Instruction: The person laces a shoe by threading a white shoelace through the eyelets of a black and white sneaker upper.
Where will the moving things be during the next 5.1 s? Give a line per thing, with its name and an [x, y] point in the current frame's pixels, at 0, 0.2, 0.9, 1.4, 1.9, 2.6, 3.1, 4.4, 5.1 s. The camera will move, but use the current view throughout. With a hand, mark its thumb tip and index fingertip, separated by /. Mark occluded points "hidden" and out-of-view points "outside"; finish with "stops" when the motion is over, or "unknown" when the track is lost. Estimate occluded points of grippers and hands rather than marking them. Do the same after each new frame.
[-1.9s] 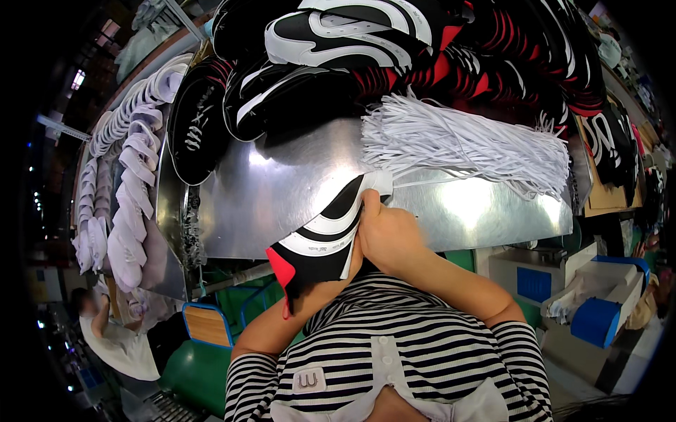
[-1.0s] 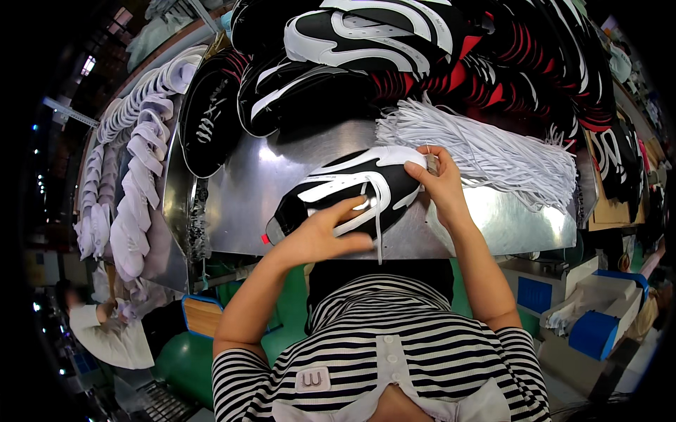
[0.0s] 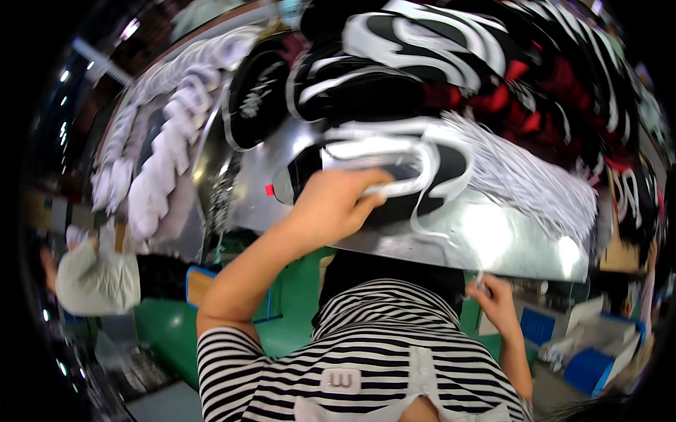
black and white sneaker upper: [380, 169] [390, 207] [389, 202] [385, 204] [392, 204] [374, 230] [349, 184] [376, 201] [401, 224]
white shoelace: [423, 222] [416, 257] [424, 198] [414, 198] [412, 199] [417, 256] [405, 243] [389, 234] [277, 206]
small lacing hook tool: [481, 283] [462, 236] [442, 207] [431, 221] [414, 235] hidden hidden [450, 216] [482, 218]
left hand: [380, 201]/[383, 183] [384, 229]/[388, 218] [394, 229]/[395, 218] [409, 223]/[396, 220] [402, 229]/[399, 221] [373, 258]/[396, 251] [353, 219]/[375, 208] [384, 209]/[386, 209] [151, 182]/[150, 184]
right hand: [469, 289]/[472, 288] [443, 243]/[444, 236] [425, 208]/[427, 202] [426, 225]/[432, 217] [417, 239]/[424, 235] [484, 237]/[485, 227] [456, 281]/[452, 276] [424, 220]/[445, 219] [459, 220]/[473, 221]

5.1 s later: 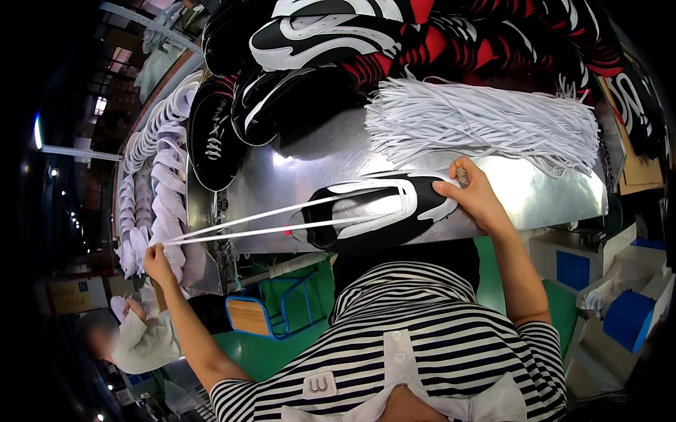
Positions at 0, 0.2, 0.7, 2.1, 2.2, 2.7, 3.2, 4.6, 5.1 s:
black and white sneaker upper: [375, 209] [368, 201] [376, 193] [380, 187] [381, 190] [374, 193] [376, 201] stops
white shoelace: [277, 222] [303, 200] [396, 222] [399, 216] [391, 208] [399, 208] [337, 192] [399, 219] [395, 233]
small lacing hook tool: [461, 176] [456, 176] [421, 194] hidden hidden hidden hidden [414, 213] [394, 214]
left hand: [160, 243]/[161, 244] [224, 217]/[226, 214] [386, 196]/[382, 188] [383, 200]/[383, 200] [386, 202]/[388, 202] [385, 192]/[383, 178] [214, 248]/[205, 240] [379, 231]/[373, 226] [382, 244]/[378, 239]
right hand: [434, 187]/[452, 181] [432, 184]/[451, 179] [404, 198]/[405, 194] [400, 192]/[407, 180] [396, 193]/[403, 182] [399, 171]/[396, 162] [401, 164]/[404, 154] [405, 225]/[405, 214] [389, 215]/[384, 203]

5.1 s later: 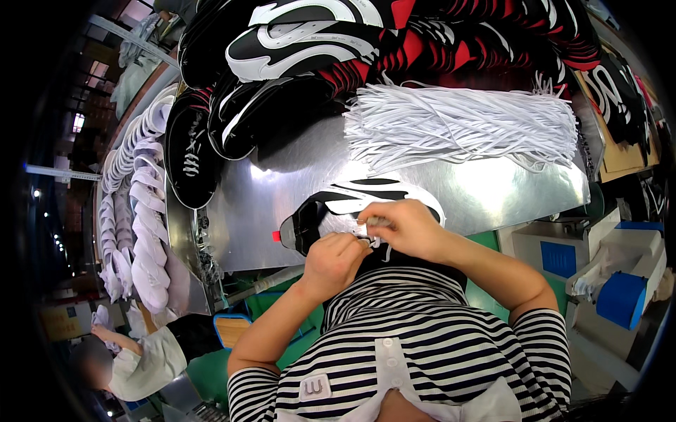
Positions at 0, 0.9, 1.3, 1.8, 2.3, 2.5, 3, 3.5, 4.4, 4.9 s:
black and white sneaker upper: [359, 213] [365, 223] [370, 211] [369, 214] [373, 208] [371, 201] [373, 214] [374, 211] [372, 209] [369, 183]
white shoelace: [380, 241] [388, 238] [366, 227] [393, 231] [382, 223] [366, 211] [393, 222] [401, 214] [403, 216] [388, 187]
small lacing hook tool: [378, 222] [396, 223] hidden hidden hidden hidden hidden [437, 202] [422, 198] hidden
left hand: [368, 253]/[363, 248] [368, 226]/[349, 202] [362, 221]/[352, 196] [376, 217]/[351, 193] [372, 216]/[356, 190] [360, 212]/[350, 187] [349, 223]/[344, 193] [390, 238]/[386, 224] [395, 231]/[389, 219] [379, 206]/[372, 197]
right hand: [373, 223]/[367, 211] [390, 229]/[394, 218] [376, 221]/[379, 201] [394, 215]/[393, 196] [383, 214]/[383, 187] [376, 208]/[374, 183] [406, 179]/[406, 170] [419, 204]/[426, 195] [423, 202]/[421, 197] [407, 258]/[409, 250]

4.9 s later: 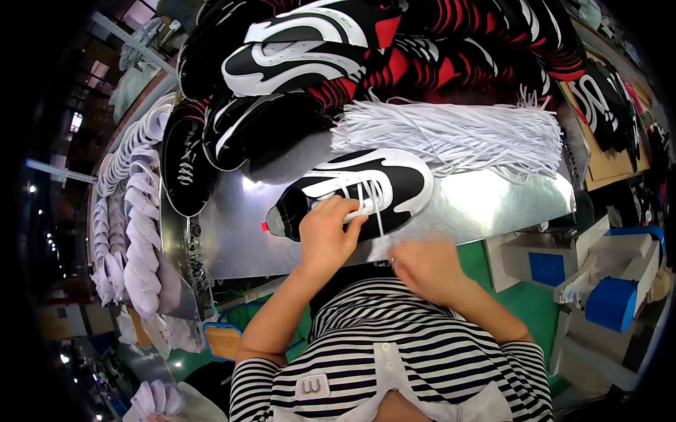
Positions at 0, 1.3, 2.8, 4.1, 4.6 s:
black and white sneaker upper: [354, 196] [350, 207] [345, 212] [353, 225] [350, 222]
white shoelace: [372, 200] [367, 205] [361, 246] [370, 238] [375, 231]
left hand: [363, 218]/[356, 210] [366, 227]/[357, 212] [355, 245]/[353, 243] [345, 211]/[340, 194] [366, 226]/[345, 202]
right hand: [390, 268]/[392, 261] [374, 205]/[376, 198] [377, 233]/[366, 220] [375, 235]/[372, 229] [377, 217]/[379, 206]

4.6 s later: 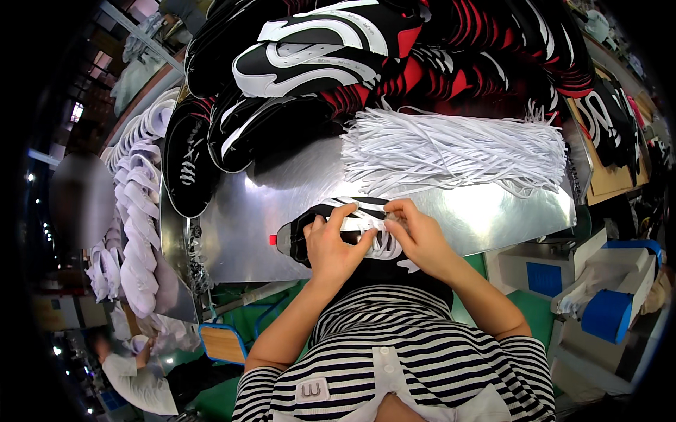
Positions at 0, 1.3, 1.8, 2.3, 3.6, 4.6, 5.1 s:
black and white sneaker upper: [357, 230] [360, 225] [366, 226] [367, 211] [358, 217] [363, 230] [364, 231]
white shoelace: [382, 241] [350, 217] [348, 215] [377, 212] [375, 213] [380, 228] [377, 227]
small lacing hook tool: [395, 219] hidden hidden [381, 260] [384, 244] hidden hidden
left hand: [373, 235]/[353, 210] [342, 230]/[336, 192] [351, 226]/[344, 198] [353, 196]/[353, 183] [361, 237]/[352, 225] [354, 261]/[346, 256] [340, 255]/[350, 252]
right hand: [385, 226]/[387, 215] [371, 211]/[374, 202] [361, 231]/[361, 221] [369, 257]/[367, 249] [379, 245]/[385, 244] [408, 191]/[401, 188] [404, 189]/[398, 188]

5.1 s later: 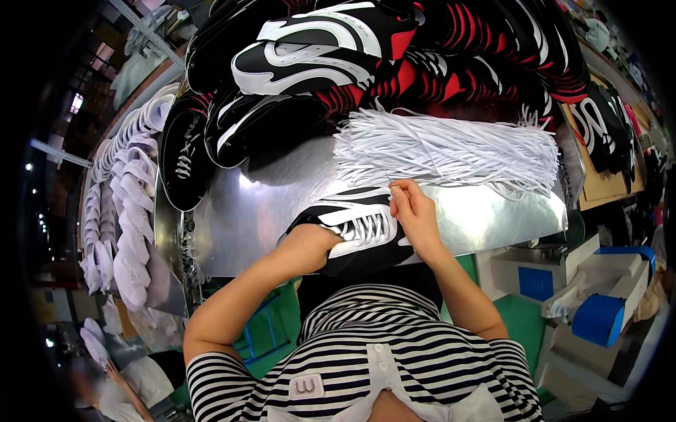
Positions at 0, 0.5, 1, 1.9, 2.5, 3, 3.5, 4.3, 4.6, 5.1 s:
black and white sneaker upper: [354, 230] [348, 236] [254, 232] [192, 179] stops
white shoelace: [367, 227] [365, 229] [277, 231] [190, 186] stops
black and white sneaker upper: [262, 124] [262, 124] [262, 124] [264, 125] [315, 207] [330, 211] [317, 213] [320, 225] stops
white shoelace: hidden hidden hidden hidden hidden [444, 246] [358, 229] [355, 246] [355, 249] [363, 253]
small lacing hook tool: hidden hidden hidden hidden [393, 137] [379, 198] [370, 233] [370, 225] [370, 226] [385, 237]
left hand: [329, 254]/[339, 251] [304, 280]/[296, 265] [233, 245]/[234, 220] [225, 153]/[219, 140] [372, 273]/[385, 254] [311, 219]/[301, 204] [310, 218]/[307, 201] [334, 222]/[350, 224] [346, 229]/[350, 218] [349, 230]/[351, 218]
right hand: [394, 190]/[388, 189] [401, 192]/[393, 193] [363, 190]/[358, 191] [366, 224]/[364, 214] [373, 145]/[371, 138] [440, 226]/[439, 221] [356, 234]/[355, 225] [350, 230]/[364, 216] [351, 232]/[366, 216] [369, 235]/[370, 230]

